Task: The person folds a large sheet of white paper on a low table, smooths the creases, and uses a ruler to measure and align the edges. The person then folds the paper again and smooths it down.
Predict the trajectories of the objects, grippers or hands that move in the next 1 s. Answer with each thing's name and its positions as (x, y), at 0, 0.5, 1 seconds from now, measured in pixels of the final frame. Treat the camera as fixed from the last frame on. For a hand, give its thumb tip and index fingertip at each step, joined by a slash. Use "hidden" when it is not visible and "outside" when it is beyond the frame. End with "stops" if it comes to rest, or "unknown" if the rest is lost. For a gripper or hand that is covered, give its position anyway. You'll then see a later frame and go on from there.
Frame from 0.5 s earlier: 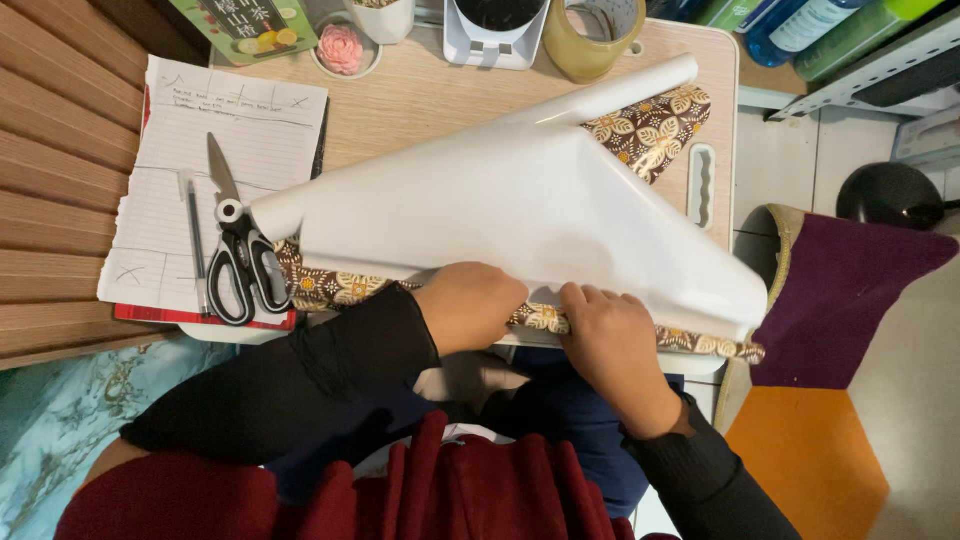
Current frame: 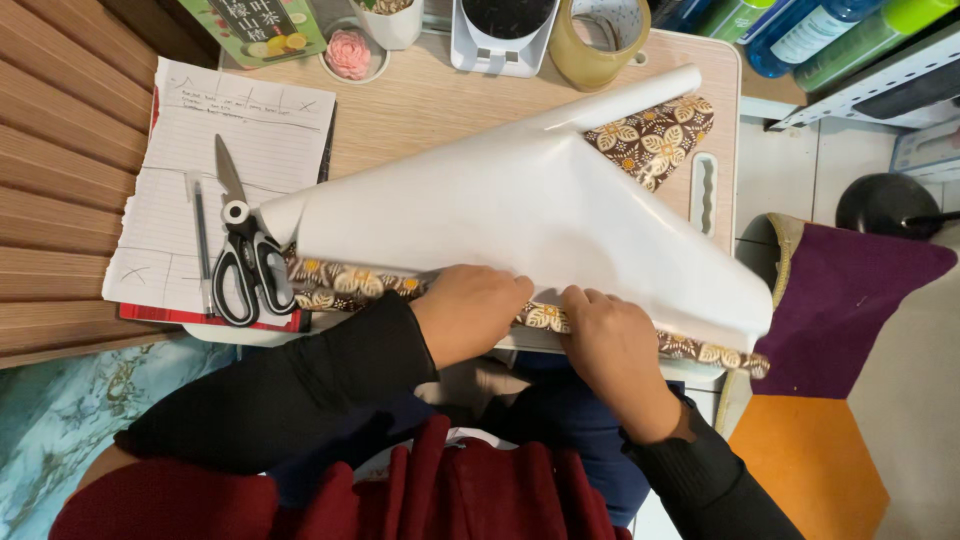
batik wrapping paper with white backing: (522, 225) (523, 230) (552, 224)
left hand: (508, 317)/(509, 304) (515, 311)/(513, 302) (507, 291)/(509, 286)
right hand: (557, 321)/(570, 310) (567, 324)/(571, 303) (605, 292)/(615, 289)

